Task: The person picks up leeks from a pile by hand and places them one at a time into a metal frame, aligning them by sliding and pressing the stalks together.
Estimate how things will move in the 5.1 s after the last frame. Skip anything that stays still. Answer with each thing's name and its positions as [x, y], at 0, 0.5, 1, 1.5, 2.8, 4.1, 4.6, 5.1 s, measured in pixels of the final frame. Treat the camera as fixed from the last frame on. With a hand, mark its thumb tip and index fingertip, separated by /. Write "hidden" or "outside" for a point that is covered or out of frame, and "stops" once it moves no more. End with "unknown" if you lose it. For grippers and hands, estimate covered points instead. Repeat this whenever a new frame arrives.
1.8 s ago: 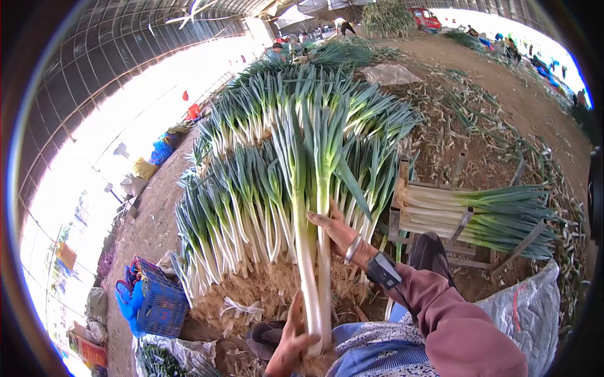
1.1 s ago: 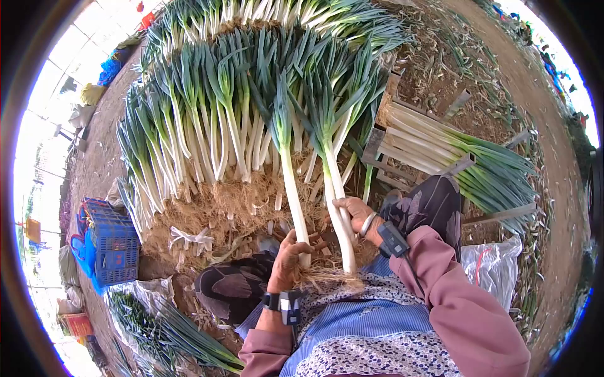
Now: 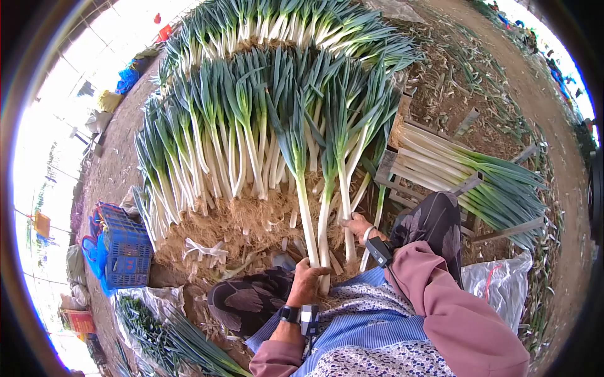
small bunch of leeks: [324, 179] [323, 177] [320, 174] [323, 197] [489, 159] [479, 175] [474, 182] [475, 176]
left hand: [331, 268]/[327, 262] [324, 267]/[323, 264] [328, 265]/[313, 258] [315, 359]/[299, 324] [421, 145]/[426, 138] [412, 157]/[417, 157] [399, 170]/[400, 170] [402, 170]/[403, 170]
right hand: [338, 219]/[340, 219] [338, 210]/[336, 212] [314, 242]/[318, 238] [329, 177]/[302, 186] [546, 184]/[541, 186] [487, 200]/[486, 186] [471, 207]/[470, 195] [478, 180]/[477, 170]

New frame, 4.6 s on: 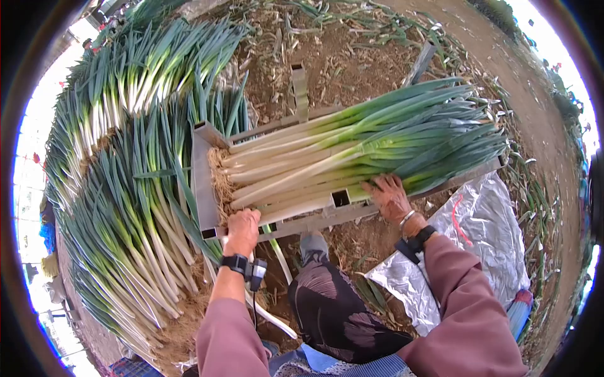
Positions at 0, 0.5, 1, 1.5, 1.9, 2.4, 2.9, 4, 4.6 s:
small bunch of leeks: [361, 160] [356, 157] [367, 154] [367, 176] [362, 175] [353, 178] [355, 178] [360, 178] [340, 182]
left hand: [251, 222]/[253, 220] [252, 223]/[254, 220] [257, 205]/[259, 188] [261, 220]/[263, 214] [286, 223]/[283, 202] [304, 207]/[302, 197] [287, 187]/[281, 191] [270, 223]/[269, 210] [272, 222]/[268, 211]
right hand: [374, 195]/[364, 180] [365, 154]/[355, 143] [387, 150]/[378, 141] [376, 192]/[374, 181] [370, 197]/[371, 182] [356, 199]/[365, 182] [358, 200]/[364, 183] [400, 199]/[402, 168] [357, 208]/[358, 182]

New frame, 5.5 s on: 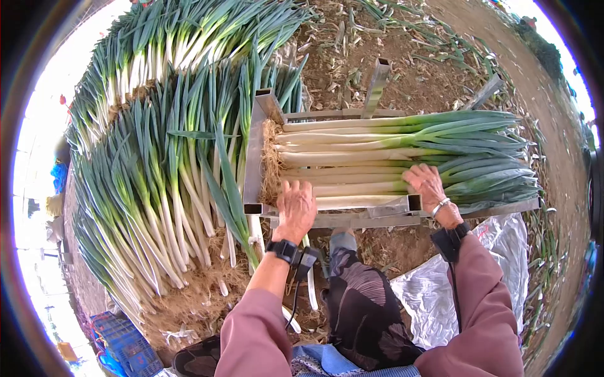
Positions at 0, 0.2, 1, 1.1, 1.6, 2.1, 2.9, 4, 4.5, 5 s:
leek with long broad leaves: [245, 240] [245, 240] [245, 240] [245, 240] [242, 250] [156, 196] [420, 170] [399, 178] [393, 176] [393, 176]
left hand: [310, 196]/[304, 185] [310, 195]/[305, 192] [261, 256]/[259, 247] [236, 277]/[235, 275] [271, 288]/[263, 290] [215, 272]/[205, 259] [366, 181]/[371, 166] [335, 182]/[334, 175] [285, 234]/[285, 226] [314, 266]/[306, 264]
right hand: [408, 184]/[406, 176] [402, 187]/[406, 182] [403, 190]/[398, 176] [404, 188]/[399, 175] [403, 187]/[398, 174] [400, 196]/[398, 176] [394, 194]/[396, 177] [406, 171]/[411, 167] [384, 193]/[376, 175] [382, 192]/[375, 171]

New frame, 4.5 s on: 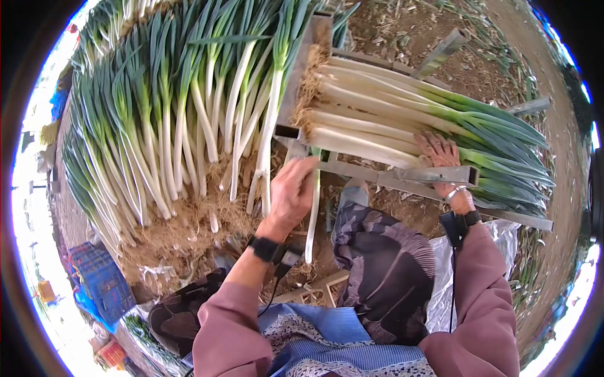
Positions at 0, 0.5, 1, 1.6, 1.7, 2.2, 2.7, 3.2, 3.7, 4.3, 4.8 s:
leek with white stalk: [316, 174] [317, 181] [283, 163] [216, 37] [405, 25] [462, 141] [441, 127] [445, 130] [442, 127] [443, 134] [440, 133]
left hand: [314, 172]/[316, 163] [318, 216]/[310, 212] [274, 209]/[280, 213] [224, 213]/[203, 166] [332, 152]/[320, 102] [417, 131]/[431, 118] [381, 124]/[400, 112] [376, 120]/[383, 108] [370, 112]/[364, 92] [360, 111]/[362, 97] [363, 107]/[363, 87]
right hand: [422, 159]/[418, 137] [422, 156]/[418, 133] [423, 157]/[420, 133] [416, 167]/[420, 136] [415, 172]/[421, 135] [418, 160]/[421, 135] [454, 143]/[456, 128] [451, 138]/[456, 129] [451, 137]/[460, 123] [432, 130]/[441, 123] [425, 122]/[431, 105]

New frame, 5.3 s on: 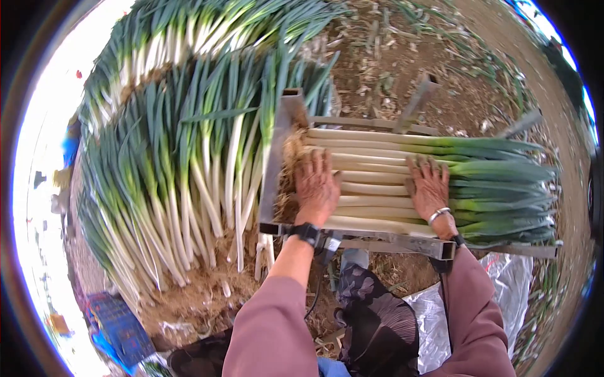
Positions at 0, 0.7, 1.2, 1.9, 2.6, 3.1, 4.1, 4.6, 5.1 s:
thin leek: hidden [228, 188] [234, 179] [109, 321] [66, 309] hidden hidden hidden hidden
thick leek with long white stalk: [238, 121] [238, 121] [238, 121] [238, 121] [238, 121] [238, 121] [171, 142] [391, 32] [449, 156]
left hand: [340, 171]/[326, 148] [249, 267]/[243, 262] [253, 224]/[250, 227] [135, 368]/[139, 368] [94, 359]/[90, 363] [184, 253]/[172, 239] [176, 248]/[188, 247] [327, 158]/[316, 156] [379, 152]/[380, 135]
right hand: [407, 179]/[411, 156] [412, 176]/[412, 155] [414, 176]/[413, 154] [423, 165]/[420, 146] [432, 165]/[428, 148] [421, 179]/[418, 156] [412, 183]/[414, 159] stops

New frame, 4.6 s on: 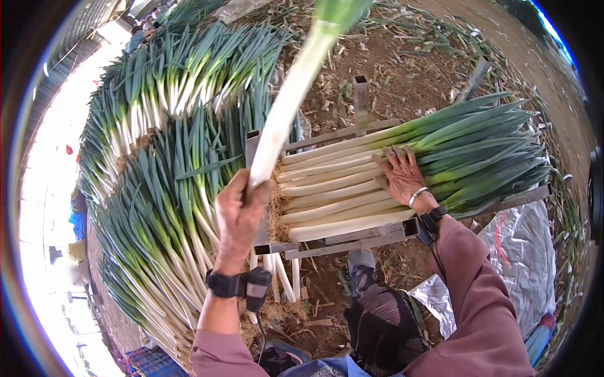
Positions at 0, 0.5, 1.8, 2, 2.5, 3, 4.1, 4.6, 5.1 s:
thick leek with long white stalk: [314, 52] [414, 137] [390, 146] [381, 146] [366, 149] stops
long leek with dark leaves: [196, 213] [196, 213] [196, 213] [196, 213] [196, 213] [196, 213] [204, 200] [207, 216] [213, 219]
left hand: [271, 183]/[269, 184] [340, 160]/[337, 145] [321, 173]/[314, 157] [320, 175]/[311, 158] [217, 269]/[217, 262] [235, 256]/[227, 257] [233, 252]/[221, 256] [237, 254]/[241, 258] [238, 257]/[239, 260]
right hand: [378, 177]/[377, 155] [376, 178]/[377, 154] [383, 156]/[382, 135] [343, 181]/[334, 155] [351, 187]/[338, 161] [361, 187]/[338, 159] [359, 184]/[337, 159] [355, 183]/[336, 159] [355, 182]/[336, 159]

